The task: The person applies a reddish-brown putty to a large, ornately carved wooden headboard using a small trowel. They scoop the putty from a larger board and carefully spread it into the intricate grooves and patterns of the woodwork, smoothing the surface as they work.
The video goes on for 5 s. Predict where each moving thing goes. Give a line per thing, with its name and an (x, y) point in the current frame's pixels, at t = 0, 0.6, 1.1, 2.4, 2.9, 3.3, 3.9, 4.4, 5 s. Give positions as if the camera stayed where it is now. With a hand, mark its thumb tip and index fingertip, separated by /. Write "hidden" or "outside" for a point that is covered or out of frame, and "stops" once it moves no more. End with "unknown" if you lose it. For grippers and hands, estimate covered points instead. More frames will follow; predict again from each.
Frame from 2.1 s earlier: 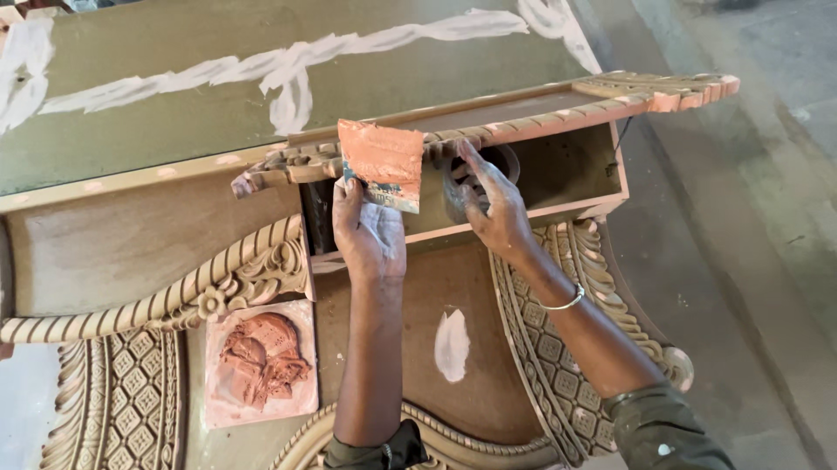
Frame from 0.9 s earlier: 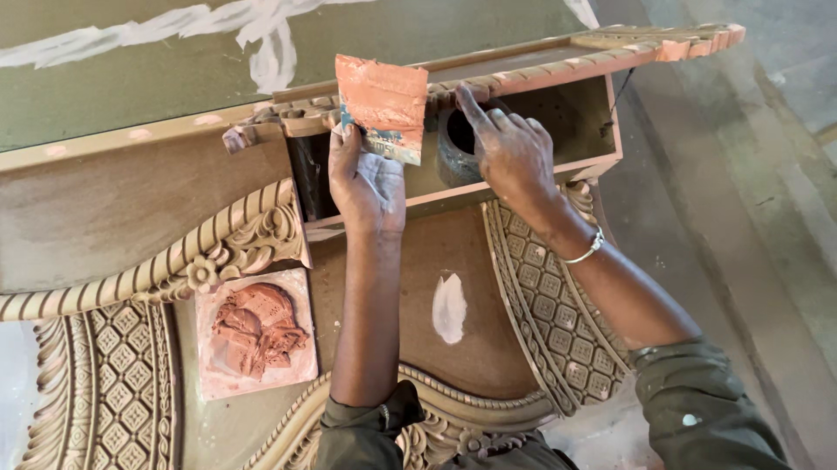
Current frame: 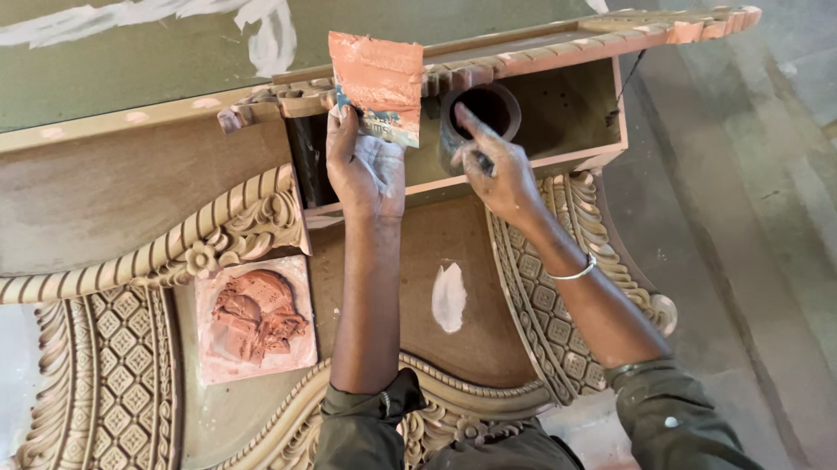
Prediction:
carved wooden compartment lid: (497, 60) (493, 60) (481, 57) (463, 65) (467, 67) stops
right hand: (466, 156)/(463, 101) (499, 95)/(482, 58) (512, 94)/(466, 49) (470, 126)/(464, 53) (443, 139)/(448, 62) (486, 116)/(455, 75) (436, 153)/(446, 92) (439, 154)/(448, 95) (439, 135)/(442, 69)

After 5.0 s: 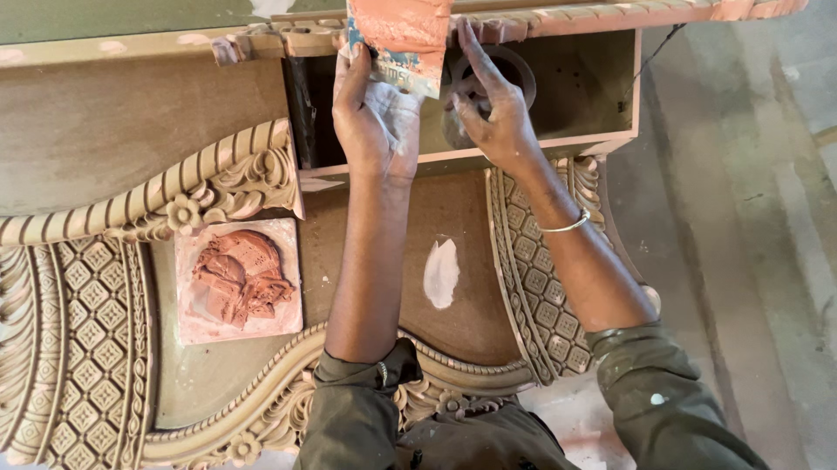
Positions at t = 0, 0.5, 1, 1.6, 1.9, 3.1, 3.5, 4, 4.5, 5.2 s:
putty-covered metal scraper: (399, 37) (398, 36) (401, 36) (397, 33) (396, 40) (418, 193) (418, 232) (443, 282) (405, 273) (411, 276)
carved wooden compartment lid: (513, 21) (509, 20) (511, 20) (510, 20) (508, 22) (465, 169) stops
left hand: (359, 50)/(361, 16) (357, 56)/(357, 20) (358, 55)/(362, 20) (356, 54)/(360, 18) (359, 56)/(362, 20) (390, 201)/(391, 187) (391, 228)/(394, 226) (425, 271)/(429, 264) (381, 274)/(386, 265) (394, 274)/(400, 259)
right hand: (458, 100)/(471, 23) (457, 96)/(466, 25) (450, 95)/(462, 24) (445, 115)/(451, 58) (462, 94)/(476, 28) (497, 242)/(490, 217) (504, 253)/(494, 253) (499, 280)/(463, 257) (437, 226)/(441, 189) (454, 291)/(437, 268)

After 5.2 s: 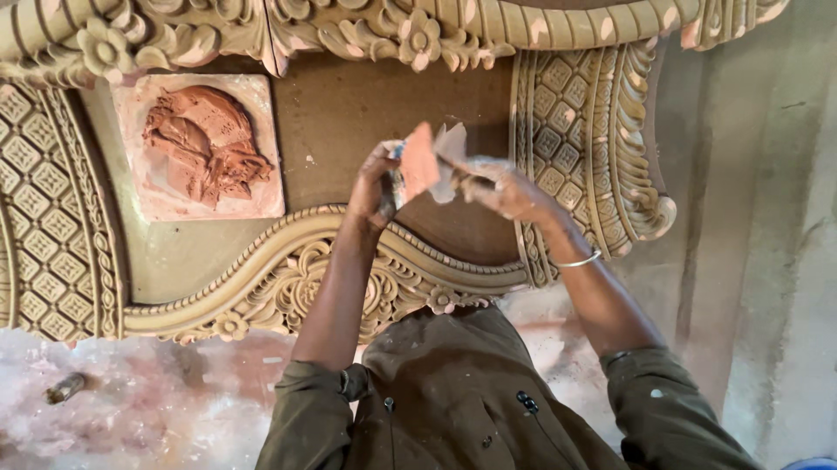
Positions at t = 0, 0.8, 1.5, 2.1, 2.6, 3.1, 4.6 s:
putty-covered metal scraper: (416, 166) (435, 171) (408, 174) (405, 173) (393, 189) (398, 200) (333, 214)
left hand: (396, 162)/(404, 143) (413, 168)/(423, 154) (388, 172)/(395, 154) (383, 168)/(394, 156) (370, 187)/(380, 174) (371, 192)/(379, 180) (303, 209)/(313, 195)
right hand: (465, 188)/(448, 159) (463, 192)/(454, 150) (461, 150)/(481, 95) (471, 107)/(477, 72) (429, 105)/(465, 66) (439, 160)/(446, 105) (433, 59)/(426, 70)

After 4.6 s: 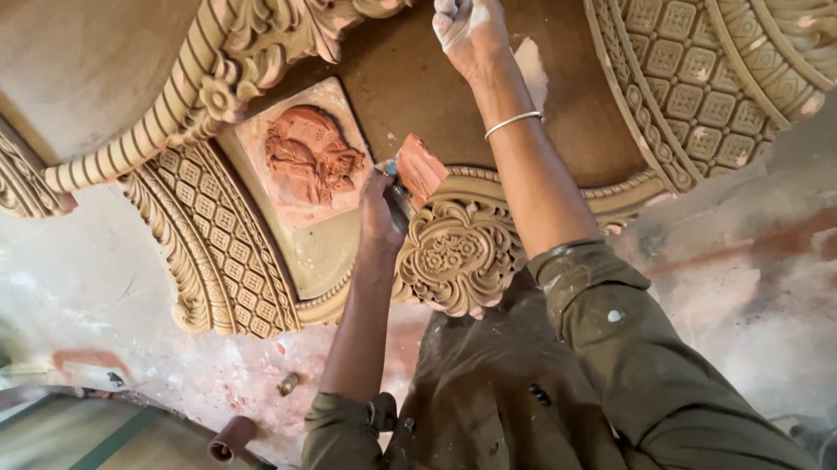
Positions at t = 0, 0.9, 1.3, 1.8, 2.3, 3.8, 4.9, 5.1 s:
putty-covered metal scraper: (417, 172) (410, 188) (407, 186) (409, 183) (401, 177) (509, 109) (513, 98) (491, 107)
left hand: (390, 176)/(395, 160) (376, 191)/(389, 183) (374, 190)/(386, 180) (380, 186)/(388, 180) (367, 179)/(377, 174) (481, 122)/(481, 110) (491, 110)/(487, 95) (473, 125)/(464, 110)
right hand: outside (451, 12)/outside (446, 17)/outside (446, 23)/outside (435, 11)/outside outside (561, 89)/(493, 87) outside/(499, 30)

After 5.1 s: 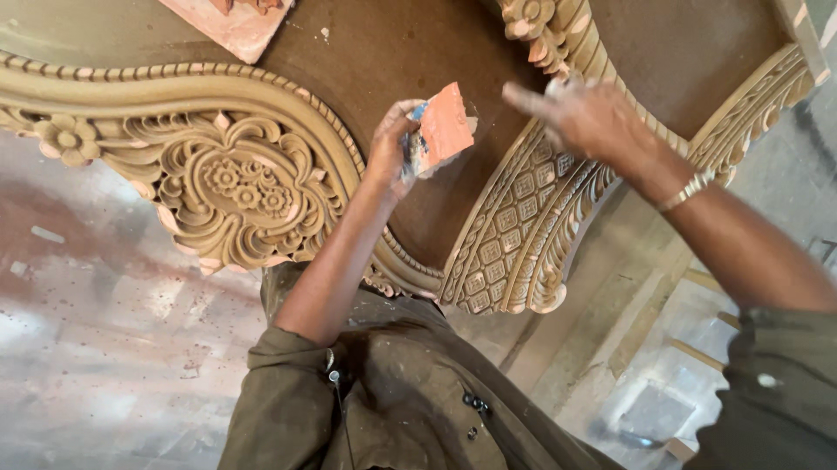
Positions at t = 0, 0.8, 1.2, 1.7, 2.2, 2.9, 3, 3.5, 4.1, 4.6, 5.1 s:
putty-covered metal scraper: (442, 128) (471, 124) (430, 117) (453, 120) (428, 109) (453, 121) (432, 115) (425, 117) (447, 182) (375, 138) (365, 97)
left hand: (417, 121)/(424, 104) (447, 104)/(454, 97) (401, 104)/(408, 95) (427, 104)/(437, 96) (403, 98)/(412, 82) (434, 105)/(441, 93) (415, 101)/(423, 89) (402, 105)/(414, 92) (434, 150)/(448, 144) (340, 105)/(354, 103) (328, 59)/(354, 57)
right hand: (555, 108)/(506, 94) (527, 158)/(491, 127) (534, 40)/(499, 22) (514, 60)/(465, 40) (528, 26)/(496, 13) (487, 145)/(455, 85) (509, 132)/(467, 98) (541, 25)/(514, 14) (520, 225)/(517, 168) (406, 233)/(390, 204) (467, 65)/(491, 52)

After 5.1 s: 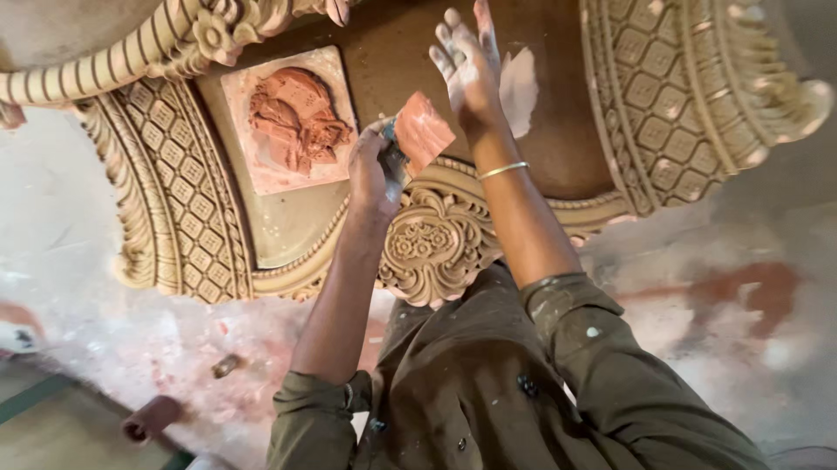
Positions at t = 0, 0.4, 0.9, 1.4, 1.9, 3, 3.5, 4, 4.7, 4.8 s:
putty-covered metal scraper: (418, 134) (392, 124) (349, 111) (336, 112) (328, 120) (309, 122) (297, 127) (296, 128) (303, 128) (305, 128)
left hand: (382, 138)/(392, 121) (362, 121)/(376, 99) (327, 99)/(350, 83) (312, 101)/(334, 85) (307, 107)/(327, 94) (288, 112)/(306, 96) (277, 116)/(295, 98) (275, 119)/(293, 99) (282, 118)/(302, 103) (285, 117)/(305, 102)
right hand: (462, 39)/(478, 3) outside (445, 7)/(450, 16) (429, 10)/(439, 14) (414, 3)/(429, 1) unknown

